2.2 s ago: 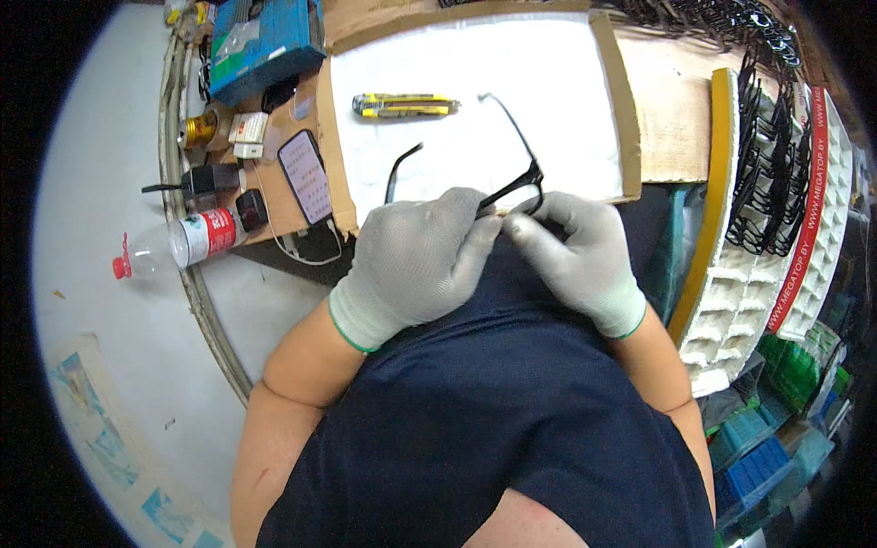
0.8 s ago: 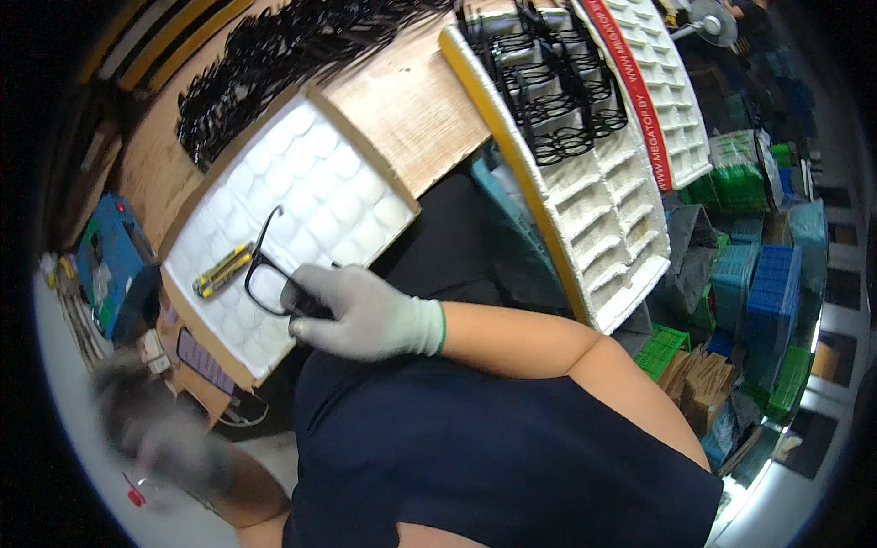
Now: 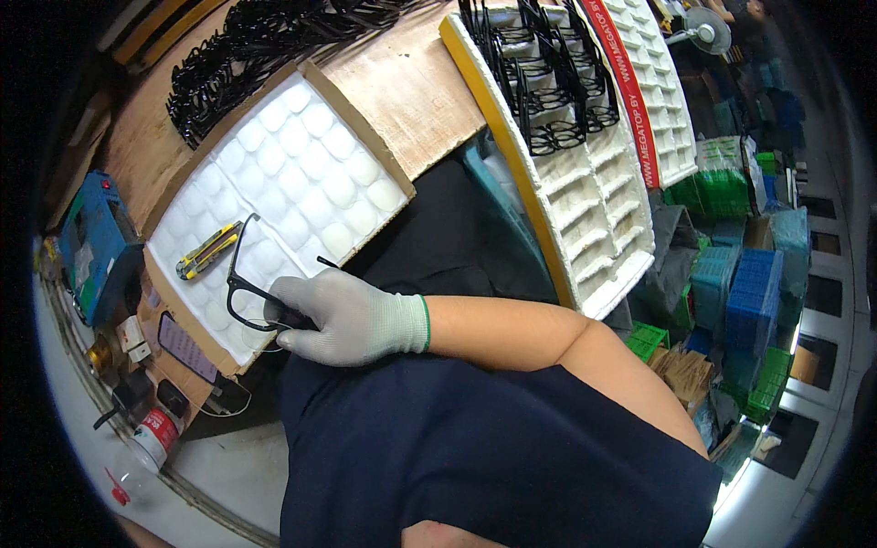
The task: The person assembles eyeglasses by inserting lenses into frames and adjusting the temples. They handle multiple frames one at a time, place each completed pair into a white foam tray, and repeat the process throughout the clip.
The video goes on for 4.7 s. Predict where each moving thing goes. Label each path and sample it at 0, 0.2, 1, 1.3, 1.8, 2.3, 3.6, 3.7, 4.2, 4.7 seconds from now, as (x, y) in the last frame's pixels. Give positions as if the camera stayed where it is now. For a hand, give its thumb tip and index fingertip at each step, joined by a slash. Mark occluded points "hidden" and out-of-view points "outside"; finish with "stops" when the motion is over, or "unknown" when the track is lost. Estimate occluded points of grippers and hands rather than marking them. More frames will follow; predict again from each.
black eyeglass frame: (270, 304) (266, 308) (281, 302) (307, 279) (267, 317) (273, 303) (339, 171) (396, 120) (415, 117) (415, 117)
black eyeglass frame: hidden hidden hidden hidden hidden hidden hidden hidden (166, 168) (233, 290)
clear eyeglass lens: hidden hidden hidden (305, 313) (288, 336) (296, 323) hidden hidden hidden hidden
left hand: (147, 371)/(97, 335) (148, 368)/(94, 330) (126, 396)/(65, 366) (285, 340)/(283, 300) (266, 346)/(277, 328) (276, 329)/(283, 326) (241, 234)/(233, 220) (205, 188)/(196, 183) (149, 140)/(149, 144) (247, 309)/(244, 294)
right hand: (287, 341)/(286, 318) (288, 346)/(285, 322) (303, 329)/(300, 305) (329, 310)/(327, 296) (304, 330)/(294, 332) (308, 314)/(302, 315) (366, 187)/(353, 176) (404, 140)/(398, 133) (354, 221)/(350, 211) (366, 252)/(360, 244)

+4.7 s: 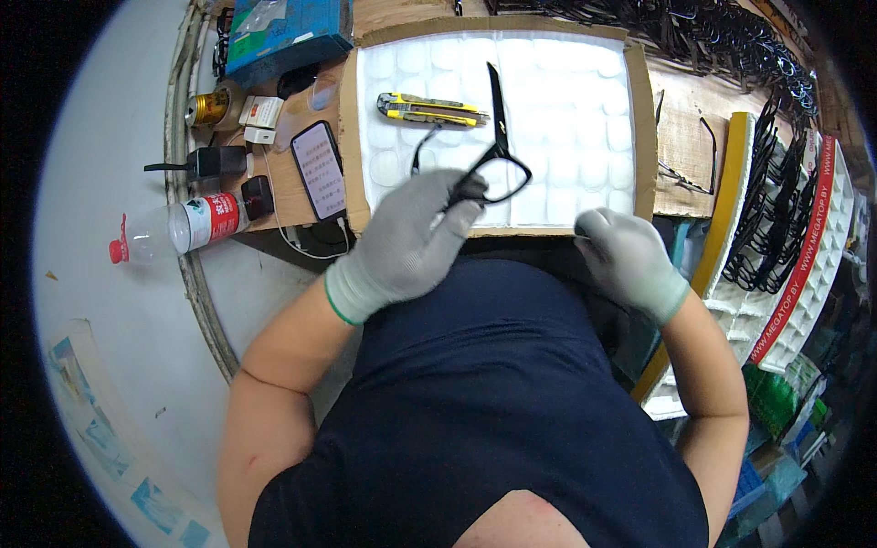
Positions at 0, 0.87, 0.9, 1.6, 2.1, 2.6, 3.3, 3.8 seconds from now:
black eyeglass frame: (469, 178) (513, 224) (513, 224) (517, 255) (523, 258) (529, 250) (523, 209) (502, 273)
clear eyeglass lens: (581, 238) (526, 252) (525, 252) (530, 283) (532, 286) (537, 283) (545, 223) hidden
left hand: (476, 210)/(470, 188) (501, 257)/(502, 255) (501, 257)/(500, 254) (500, 283)/(502, 286) (504, 282)/(512, 284) (507, 281)/(517, 280) (517, 242)/(502, 230) (449, 172)/(446, 159)
right hand: (585, 242)/(586, 232) (546, 246)/(537, 251) (544, 246)/(537, 252) (547, 285)/(550, 286) (551, 299)/(557, 294) (558, 281)/(549, 289) (538, 242)/(536, 240) (553, 315)/(578, 313)

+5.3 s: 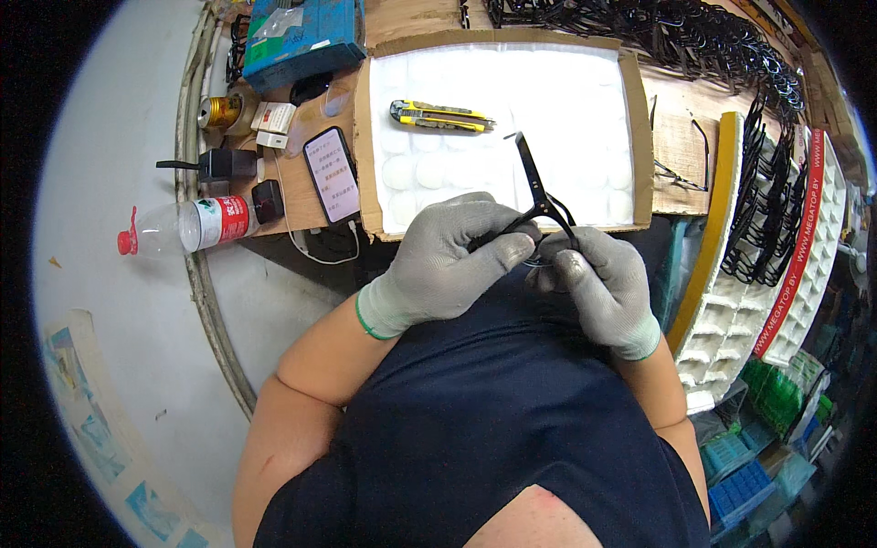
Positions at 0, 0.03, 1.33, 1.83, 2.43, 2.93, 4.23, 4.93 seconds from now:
black eyeglass frame: (543, 219) (541, 219) (538, 234) (550, 228) (612, 223) (691, 166) (682, 170) (682, 170)
black eyeglass frame: hidden hidden hidden hidden (469, 2) (469, 2) (469, 141) (501, 184)
clear eyeglass lens: hidden hidden hidden hidden hidden hidden (603, 171) (503, 460)
left hand: (529, 250)/(526, 242) (529, 249)/(526, 241) (522, 263)/(518, 255) (537, 265)/(533, 245) (553, 247)/(559, 226) (506, 193)/(510, 173) (465, 155)/(467, 136) (494, 195)/(501, 177)
right hand: (563, 254)/(541, 255) (563, 254)/(541, 253) (562, 267)/(543, 265) (552, 270)/(549, 256) (581, 256)/(569, 226) (680, 181)/(673, 160) (599, 168)/(604, 158) (565, 379)/(531, 358)

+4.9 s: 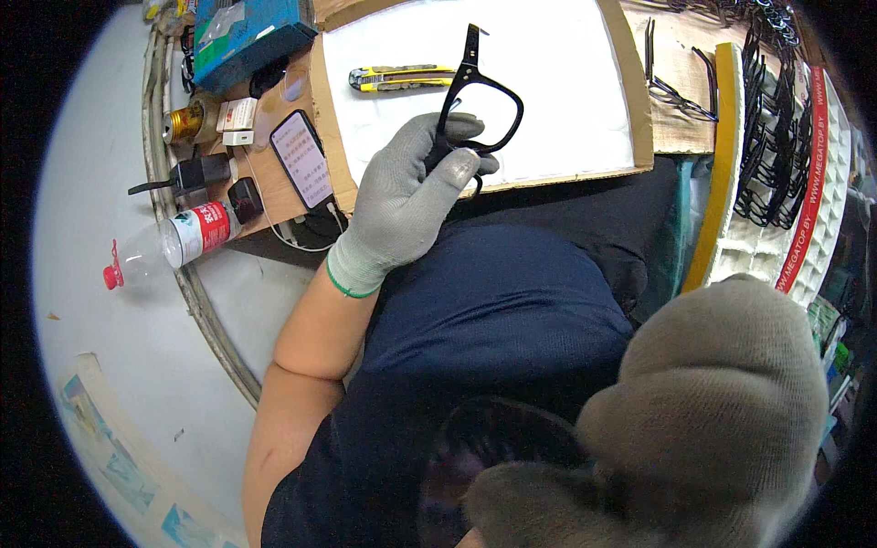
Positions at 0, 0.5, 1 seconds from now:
black eyeglass frame: (469, 137) (505, 145) (523, 155)
clear eyeglass lens: (496, 466) (528, 156) (533, 186)
left hand: (465, 151)/(474, 130) (506, 168)/(510, 166) (510, 191)/(515, 198)
right hand: (567, 363)/(520, 346) (549, 171)/(546, 138) (557, 176)/(539, 187)

